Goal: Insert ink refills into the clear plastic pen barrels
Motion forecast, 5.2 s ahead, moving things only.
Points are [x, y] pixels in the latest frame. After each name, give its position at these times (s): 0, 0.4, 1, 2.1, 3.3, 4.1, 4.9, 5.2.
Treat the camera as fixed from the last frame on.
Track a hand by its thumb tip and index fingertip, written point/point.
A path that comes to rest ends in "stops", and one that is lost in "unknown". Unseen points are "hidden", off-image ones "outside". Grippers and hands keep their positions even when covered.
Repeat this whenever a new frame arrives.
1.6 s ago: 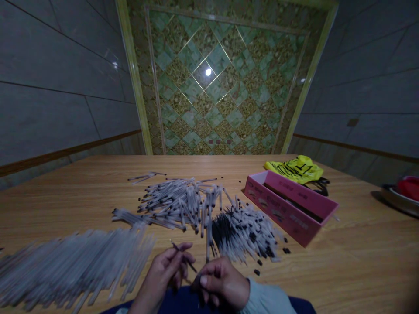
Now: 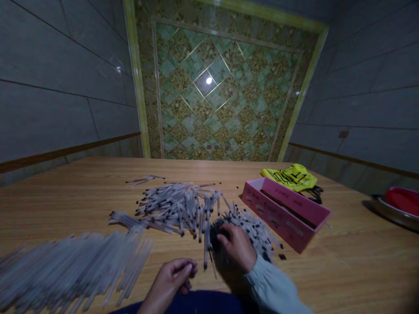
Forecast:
clear pen barrel: [206, 248] [206, 240] [180, 267] [198, 283] [177, 261] [181, 259] stops
left hand: [193, 264]/[197, 266] [191, 263]/[195, 265] [185, 258]/[190, 248] [196, 282]/[198, 303] [175, 257]/[174, 246] [180, 257]/[173, 251] stops
right hand: [222, 237]/[220, 236] [203, 261]/[204, 253] [191, 286]/[195, 283] [211, 284]/[206, 286] [214, 252]/[211, 249] [200, 268]/[200, 282] stops

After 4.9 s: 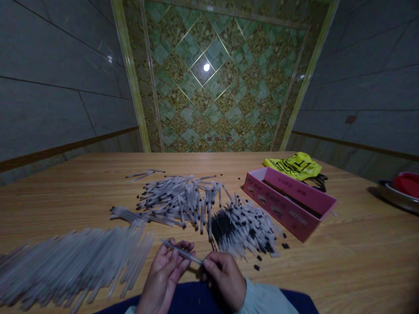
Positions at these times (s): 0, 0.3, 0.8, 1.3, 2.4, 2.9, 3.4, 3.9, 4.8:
clear pen barrel: [183, 253] [182, 253] [183, 253] [182, 253] [163, 250] [188, 260] [207, 291] [207, 297] [137, 242]
left hand: [183, 252]/[175, 245] [183, 252]/[176, 245] [184, 252]/[176, 245] [182, 252]/[175, 245] [162, 245]/[160, 238] [191, 251]/[180, 254] [200, 259]/[192, 258] [195, 257]/[192, 257] [144, 248]/[142, 245]
right hand: [202, 261]/[203, 274] [202, 261]/[203, 275] [200, 269]/[205, 271] [201, 270]/[207, 269] [241, 231]/[243, 237] [202, 268]/[204, 272] [206, 266]/[207, 270] [209, 294]/[195, 296] [237, 222]/[236, 217]

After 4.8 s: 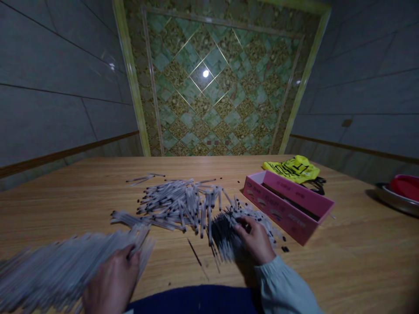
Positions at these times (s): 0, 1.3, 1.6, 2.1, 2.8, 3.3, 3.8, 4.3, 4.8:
clear pen barrel: [210, 226] [210, 225] [192, 246] [181, 252] stops
left hand: [145, 252]/[142, 250] [201, 284]/[210, 262] [189, 257]/[193, 244] [183, 251]/[180, 243] [182, 252]/[177, 250] stops
right hand: [237, 226]/[235, 221] [217, 234]/[215, 234] [201, 261]/[204, 261] [207, 259]/[202, 278] [199, 269]/[202, 283] [200, 268]/[202, 284] [199, 274]/[203, 275] [202, 268]/[203, 278] [200, 273]/[203, 279]

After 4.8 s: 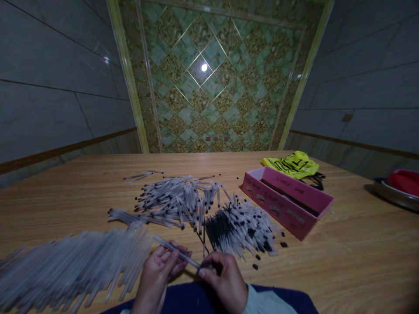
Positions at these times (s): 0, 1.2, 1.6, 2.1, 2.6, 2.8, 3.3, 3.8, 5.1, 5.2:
clear pen barrel: [177, 251] [176, 251] [160, 247] [171, 252] [192, 264] [195, 268] [194, 271] [193, 275] [195, 273] [195, 278]
thin ink refill: hidden hidden [189, 279] [225, 245] hidden hidden hidden hidden hidden hidden
left hand: [181, 249]/[176, 247] [179, 246]/[177, 248] [162, 243]/[159, 242] [173, 246]/[177, 238] [179, 267]/[196, 259] [181, 268]/[197, 260] [183, 270]/[193, 271] [188, 269]/[184, 289] [191, 268]/[188, 290] [193, 270]/[184, 302]
right hand: [198, 270]/[202, 276] [207, 257]/[208, 257] [217, 295]/[219, 307] [229, 245]/[234, 255] [206, 254]/[206, 273] [204, 258]/[208, 284] [208, 269]/[205, 289] [205, 277]/[205, 278] [206, 272]/[205, 278] [213, 273]/[207, 273]

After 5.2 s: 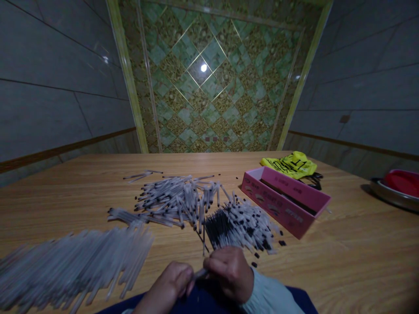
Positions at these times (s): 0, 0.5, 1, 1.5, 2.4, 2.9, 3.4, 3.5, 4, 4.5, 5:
clear pen barrel: [196, 276] [166, 248] [153, 245] [119, 244] hidden hidden hidden hidden hidden hidden hidden
clear pen barrel: hidden hidden hidden hidden [191, 215] [173, 234] [182, 242] [186, 246] [187, 256] [170, 247] [165, 249]
left hand: [193, 268]/[184, 299] [168, 243]/[174, 240] [156, 239]/[151, 227] [116, 248]/[123, 238] [170, 247]/[176, 244] [172, 241]/[177, 231] [172, 255]/[185, 242] [171, 258]/[188, 245] [181, 262]/[189, 261] [176, 247]/[177, 241] [165, 238]/[164, 236]
right hand: [213, 270]/[207, 270] [249, 217]/[247, 210] [250, 217]/[249, 207] [218, 229]/[213, 227] [187, 228]/[188, 227] [182, 267]/[178, 248] [201, 247]/[196, 250] [206, 241]/[200, 251] [199, 253]/[200, 259] [245, 213]/[244, 208] [218, 230]/[218, 236]

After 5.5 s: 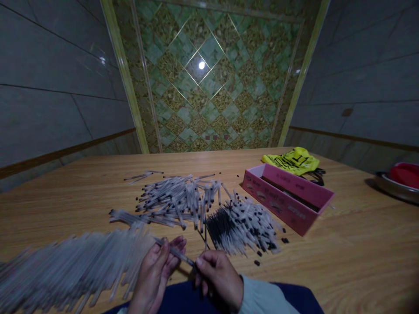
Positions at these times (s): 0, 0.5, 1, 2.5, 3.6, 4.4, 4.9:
thin ink refill: hidden hidden hidden hidden hidden [194, 256] [181, 278]
right hand: [197, 257]/[197, 275] [195, 260]/[198, 270] [200, 268]/[199, 268] [198, 268]/[201, 262] [200, 264]/[201, 267] [202, 257]/[204, 262] [197, 299]/[198, 300]

